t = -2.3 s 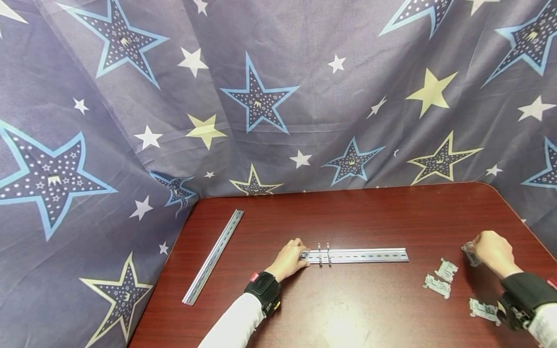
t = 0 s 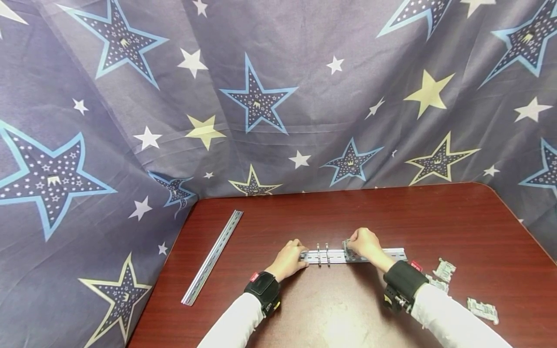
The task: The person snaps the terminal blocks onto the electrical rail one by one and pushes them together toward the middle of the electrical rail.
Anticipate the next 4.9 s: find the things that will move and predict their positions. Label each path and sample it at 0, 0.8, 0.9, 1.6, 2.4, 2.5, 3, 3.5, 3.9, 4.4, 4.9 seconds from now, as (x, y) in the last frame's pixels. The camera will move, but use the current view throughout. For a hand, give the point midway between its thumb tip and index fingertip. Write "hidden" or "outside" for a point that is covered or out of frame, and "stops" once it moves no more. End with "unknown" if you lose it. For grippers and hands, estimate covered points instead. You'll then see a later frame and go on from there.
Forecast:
right hand: (340, 244) (332, 251) (332, 251) (332, 248) (331, 245) (330, 244) (329, 240) (328, 245) (330, 244) (339, 240) (356, 242)

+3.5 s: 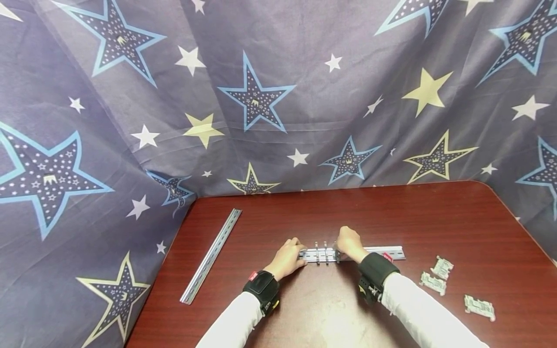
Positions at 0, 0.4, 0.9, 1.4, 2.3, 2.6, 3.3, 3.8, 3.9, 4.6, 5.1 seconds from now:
left hand: (296, 255) (296, 255) (296, 255) (296, 255) (296, 255) (296, 255) (297, 250) (311, 237) (315, 237) (328, 243) (328, 247)
right hand: (326, 243) (328, 242) (338, 238) (354, 240) (373, 251) stops

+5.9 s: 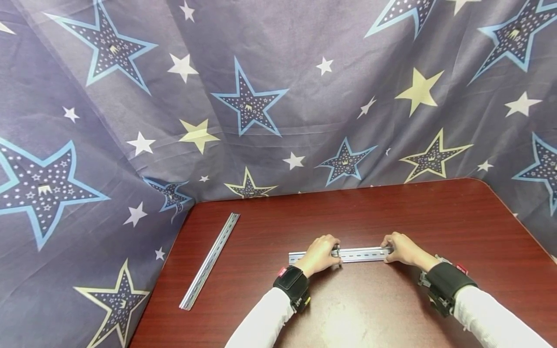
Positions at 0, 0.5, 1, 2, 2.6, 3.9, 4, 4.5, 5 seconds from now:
gray terminal block: (339, 254) (345, 254) (350, 253) stops
gray terminal block: (324, 256) (324, 256) (324, 256) (324, 256) (324, 256) (327, 255) (328, 255) (335, 255) (339, 254)
left hand: (329, 251) (336, 250) (340, 249) (342, 246) (323, 241) (317, 252) (319, 252) (326, 251) (330, 250)

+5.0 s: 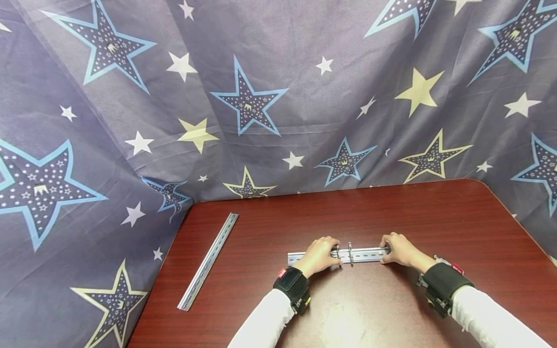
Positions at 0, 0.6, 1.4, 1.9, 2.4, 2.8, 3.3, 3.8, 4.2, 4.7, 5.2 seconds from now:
left hand: (329, 251) (332, 250) (334, 250) (338, 250) (342, 251) (340, 251) (337, 251) (324, 247) (310, 247) (306, 252) (309, 253)

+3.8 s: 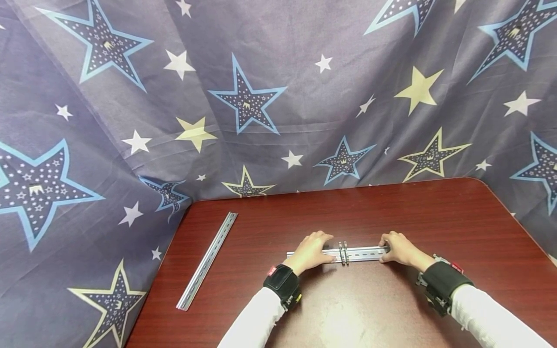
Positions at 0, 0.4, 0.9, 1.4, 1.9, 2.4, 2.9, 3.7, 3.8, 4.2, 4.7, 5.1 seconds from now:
gray terminal block: (313, 250) (313, 250) (314, 254) (317, 255) (328, 255) (334, 254) stops
left hand: (323, 247) (309, 247) (305, 251) (308, 252) (319, 251) (325, 251) (328, 252) (330, 251) (330, 250) (315, 251) (296, 257) (293, 257)

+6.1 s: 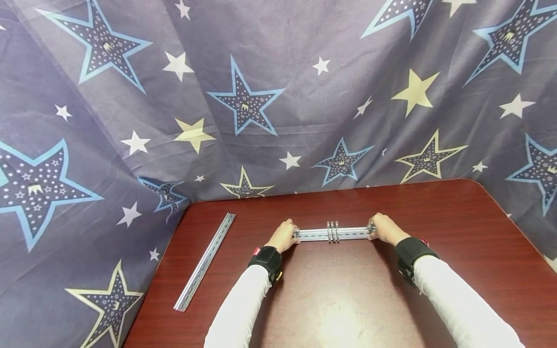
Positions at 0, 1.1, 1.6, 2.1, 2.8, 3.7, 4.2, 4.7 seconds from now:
slotted silver DIN rail: (335, 234) (333, 222) stops
gray terminal block: (337, 231) (334, 220) stops
gray terminal block: (332, 231) (330, 220) stops
gray terminal block: (329, 232) (327, 220) stops
left hand: (289, 237) (289, 225) (289, 223) (288, 222) (258, 220) (202, 254) (199, 264) (195, 267)
right hand: (357, 234) (353, 221) unknown

